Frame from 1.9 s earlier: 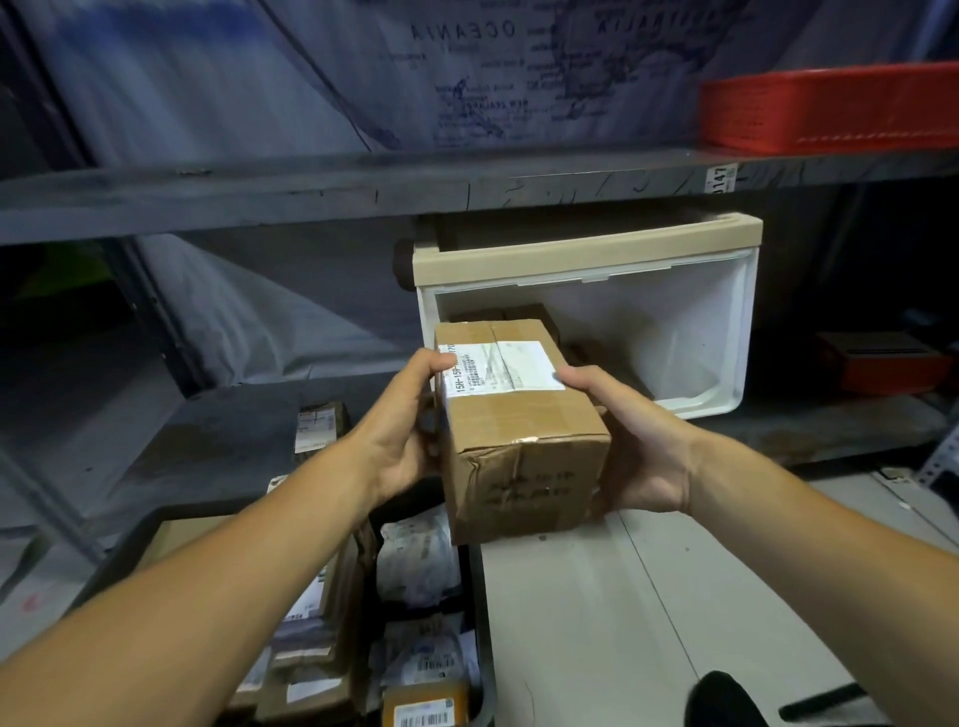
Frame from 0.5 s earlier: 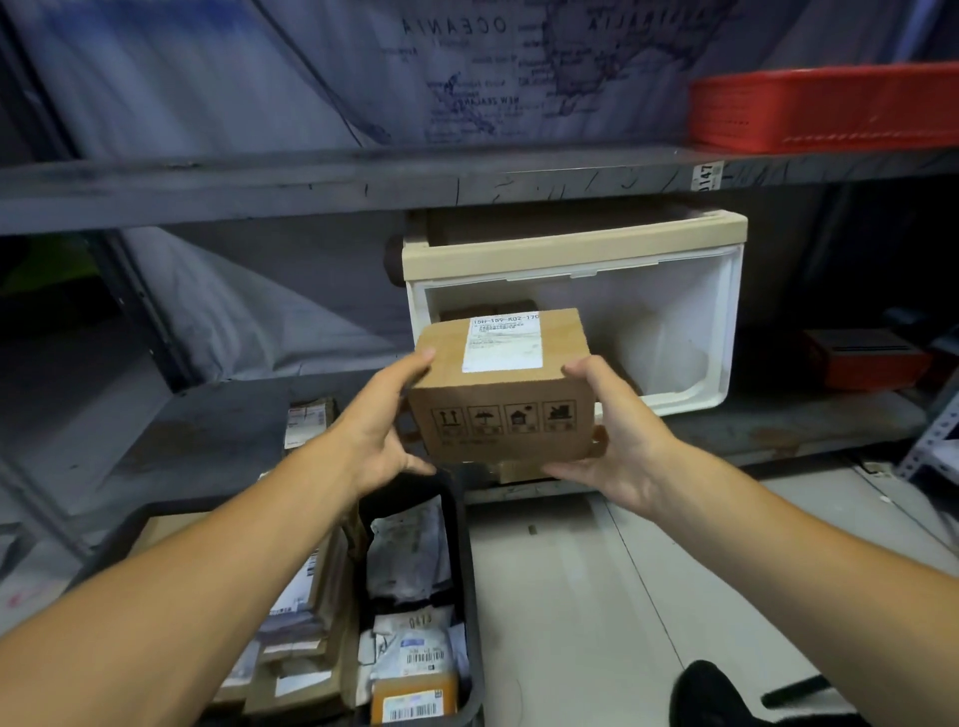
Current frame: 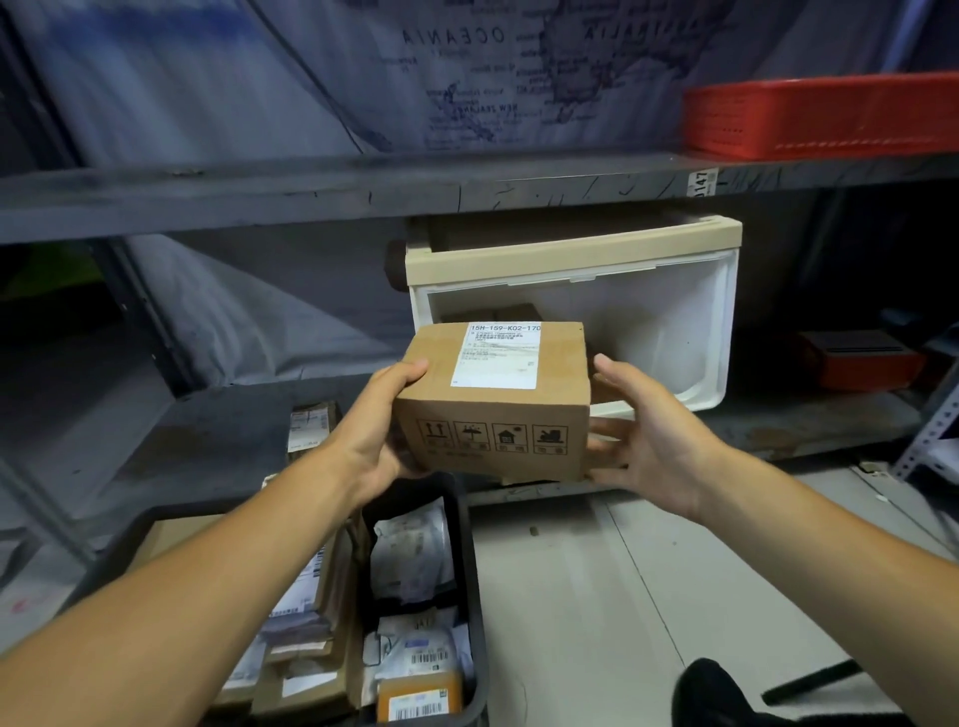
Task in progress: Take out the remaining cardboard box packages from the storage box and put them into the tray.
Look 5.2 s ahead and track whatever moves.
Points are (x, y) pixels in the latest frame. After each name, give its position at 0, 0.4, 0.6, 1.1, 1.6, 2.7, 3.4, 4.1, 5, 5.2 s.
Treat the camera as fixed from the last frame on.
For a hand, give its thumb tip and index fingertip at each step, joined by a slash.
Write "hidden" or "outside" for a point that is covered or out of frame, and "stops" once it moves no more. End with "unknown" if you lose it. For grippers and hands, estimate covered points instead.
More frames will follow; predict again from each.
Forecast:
cardboard box with printed handling symbols: (498, 399) (443, 415) (362, 432) (110, 558) (91, 642) (170, 609) (180, 606) (151, 623) hidden hidden
left hand: (427, 365)/(432, 373) (364, 382)/(377, 389) (274, 383)/(313, 400) outside/(55, 525) (11, 607)/(40, 612) (126, 599)/(136, 584) (131, 661)/(150, 571) (151, 596)/(141, 498) (532, 438)/(509, 358) (541, 397)/(514, 345)
right hand: (586, 360)/(571, 381) (527, 377)/(519, 400) (453, 392)/(449, 413) (209, 492)/(210, 518) (154, 587)/(164, 602) (204, 595)/(243, 551) (178, 634)/(192, 590) (176, 591)/(196, 486) (554, 467)/(576, 387) (558, 422)/(580, 362)

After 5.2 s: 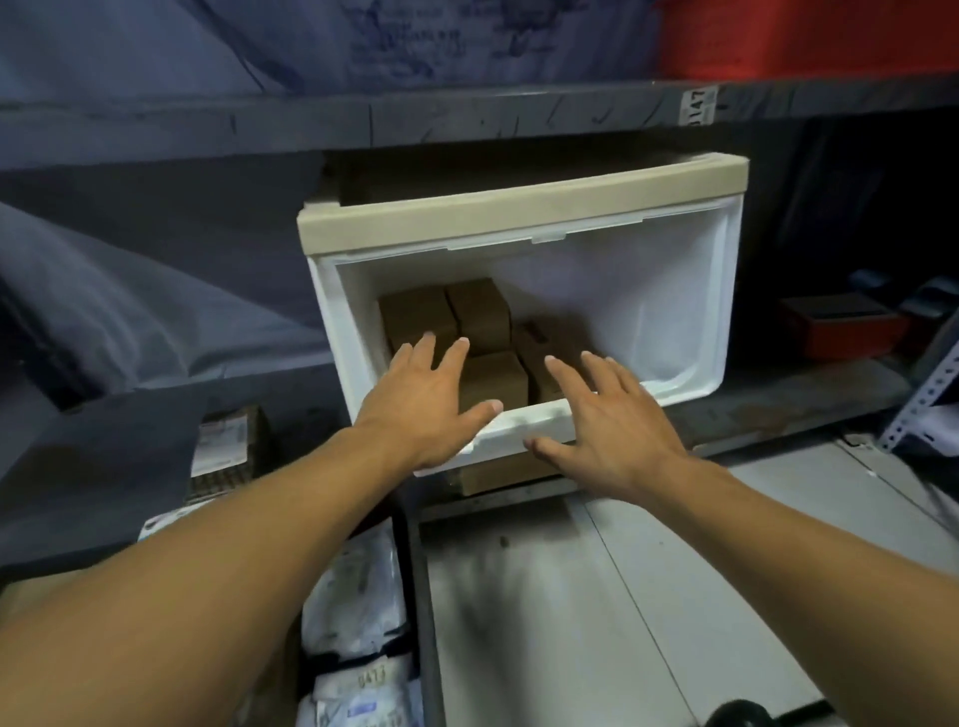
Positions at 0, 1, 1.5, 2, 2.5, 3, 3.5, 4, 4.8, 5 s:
small cardboard box with wraparound barcode label: (479, 315) (480, 304) (505, 304) (511, 312) (480, 340) (484, 377) (498, 382) (484, 407) (473, 409) (479, 399)
left hand: (500, 400)/(463, 330) (485, 291)/(475, 297) (479, 289)/(474, 293) (491, 301)/(474, 275) (441, 320)/(436, 302) (409, 341)/(418, 349) (423, 308)/(468, 354) (425, 352)/(456, 389) (445, 359)/(441, 367) (443, 338)/(442, 358)
right hand: (524, 432)/(549, 350) (510, 307)/(512, 301) (525, 298)/(516, 306) (552, 309)/(526, 303) (543, 339)/(517, 321) (542, 321)/(518, 330) (538, 332)/(519, 358) (535, 358)/(508, 336) (521, 350)/(510, 397) (517, 361)/(508, 393)

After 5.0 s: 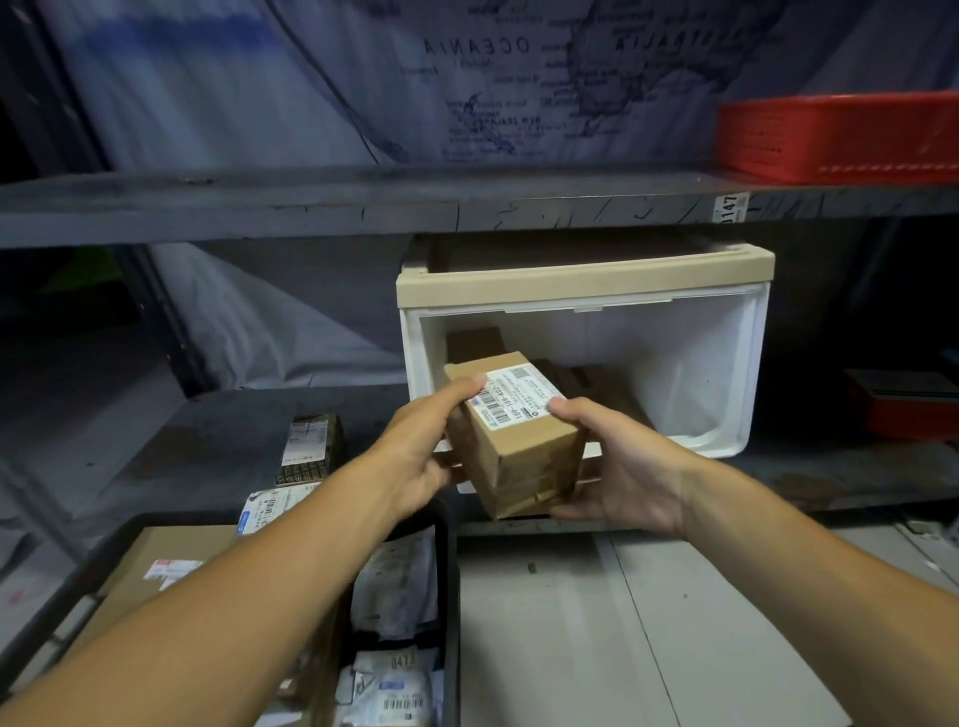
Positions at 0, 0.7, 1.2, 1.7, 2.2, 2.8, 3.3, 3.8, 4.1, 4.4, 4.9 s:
small cardboard box with wraparound barcode label: (514, 433) (513, 421) (489, 416) (400, 439) (247, 483) (166, 507) (172, 522) (183, 536) (168, 534) (157, 533) (157, 533)
left hand: (492, 384)/(490, 398) (471, 383)/(482, 393) (450, 374)/(468, 380) (349, 405)/(370, 411) (182, 463)/(192, 469) (85, 491)/(89, 496) (87, 514)/(88, 511) (106, 517)/(108, 522) (93, 500)/(78, 480) (124, 532)/(92, 449) (308, 463)/(288, 379)
right hand: (545, 408)/(539, 432) (569, 390)/(559, 397) (530, 402)/(528, 421) (449, 418)/(439, 429) (273, 466)/(261, 477) (180, 493)/(174, 501) (165, 521)/(165, 515) (166, 523)/(179, 517) (150, 503)/(190, 477) (148, 541)/(160, 454) (328, 480)/(347, 401)

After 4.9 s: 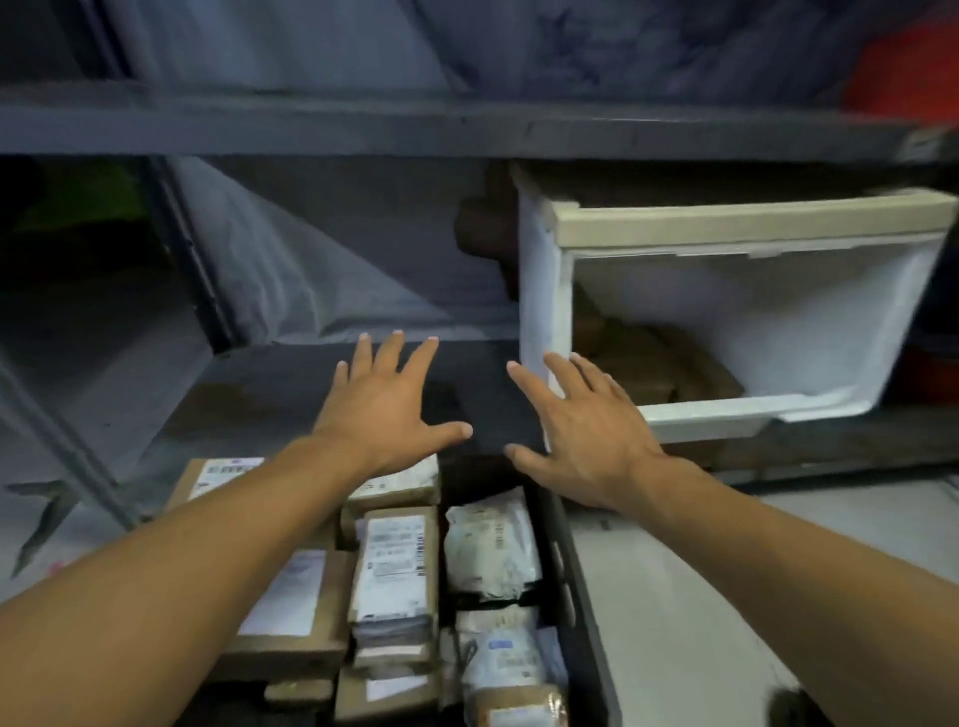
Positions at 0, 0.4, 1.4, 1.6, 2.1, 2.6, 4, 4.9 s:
cardboard box with handwriting on its label: (629, 378) (629, 378) (612, 392) (606, 392) (641, 355) (714, 370) (688, 393) (684, 390)
left hand: (474, 420)/(432, 326) (698, 433)/(674, 337) (627, 360)/(593, 352) (621, 359)/(594, 358) (646, 323)/(622, 334) (693, 321)/(674, 331) (676, 352)/(661, 367) (667, 348)/(661, 379)
right hand: (505, 439)/(512, 352) (724, 434)/(740, 355) (651, 357)/(659, 346) (640, 352)/(648, 355) (698, 301)/(704, 296) (816, 320)/(803, 331) (810, 345)/(791, 360) (812, 347)/(780, 381)

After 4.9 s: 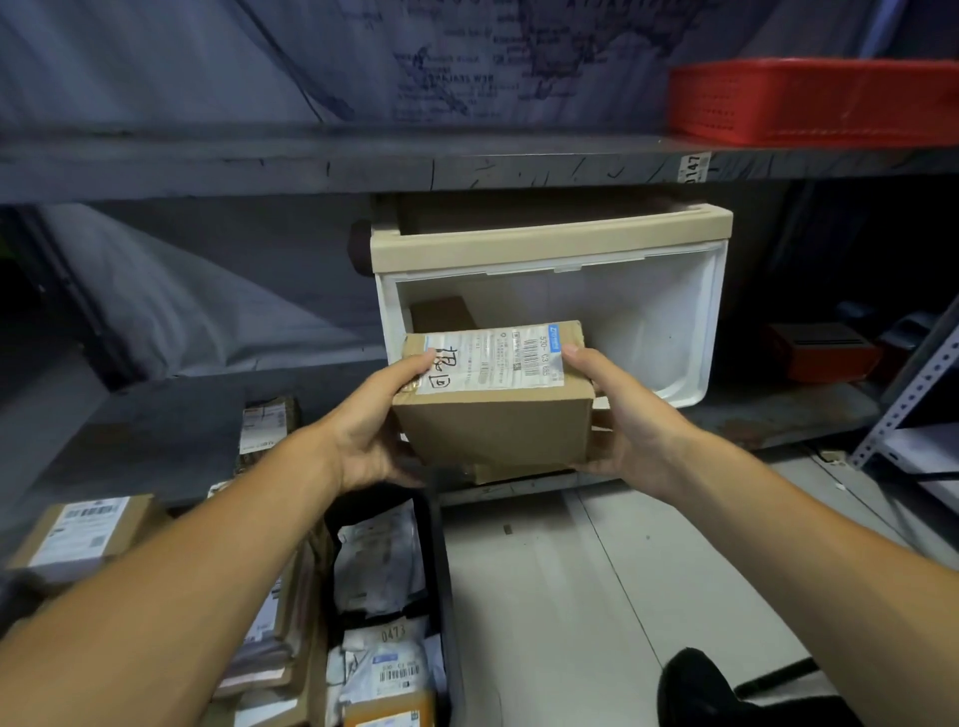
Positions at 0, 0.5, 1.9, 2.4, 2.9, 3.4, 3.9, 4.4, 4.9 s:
cardboard box with handwriting on its label: (494, 397) (508, 391) (449, 432) (280, 490) (92, 511) (119, 537) (119, 548) (133, 555) (144, 531)
left hand: (443, 362)/(458, 389) (442, 358)/(451, 384) (418, 409)/(436, 420) (227, 459)/(271, 474) (44, 469)/(96, 489) (102, 516)/(127, 528) (92, 527)/(115, 542) (107, 526)/(120, 544) (126, 549)/(83, 443)
right hand: (558, 352)/(546, 383) (591, 326)/(567, 369) (477, 396)/(481, 438) (307, 456)/(317, 501) (134, 467)/(138, 509) (145, 510)/(147, 519) (132, 555)/(128, 552) (141, 533)/(159, 545) (165, 550)/(177, 436)

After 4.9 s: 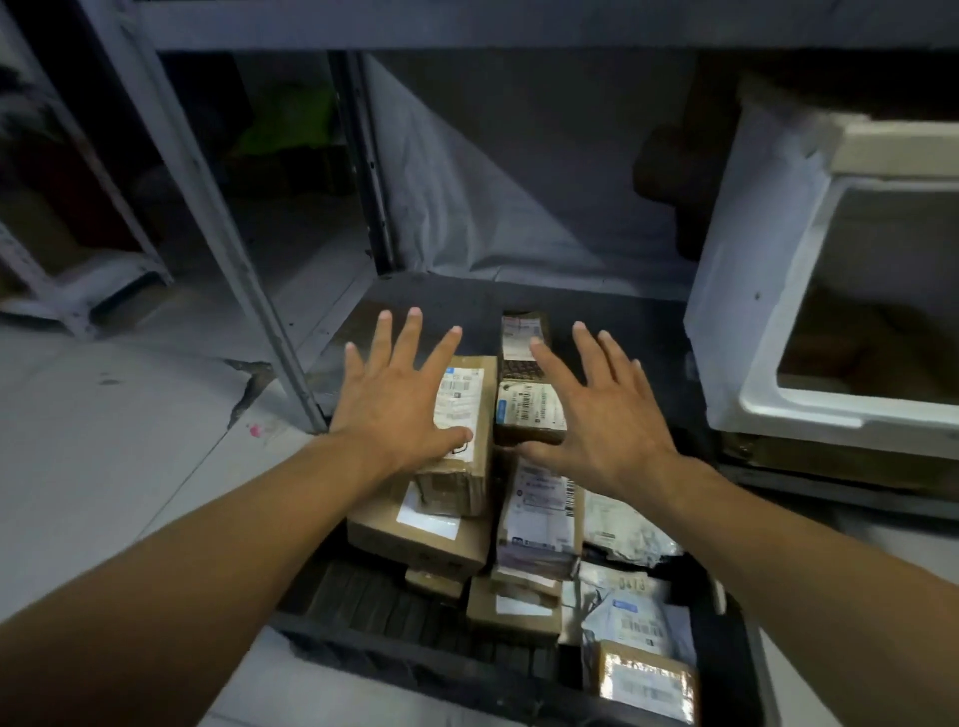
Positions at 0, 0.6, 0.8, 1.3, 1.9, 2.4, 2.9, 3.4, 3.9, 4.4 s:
long cardboard box with red-printed tape: (923, 354) (923, 354) (923, 354) (923, 354) (922, 363) outside outside outside outside outside
left hand: (474, 426)/(453, 315) (879, 451)/(854, 308) outside outside/(920, 342) (952, 358)/(935, 366) outside outside (882, 323)/(908, 366) (882, 286)/(913, 354) outside/(924, 330)
right hand: (515, 440)/(538, 329) (932, 468)/outside outside outside (947, 340)/(949, 359) outside outside outside outside outside

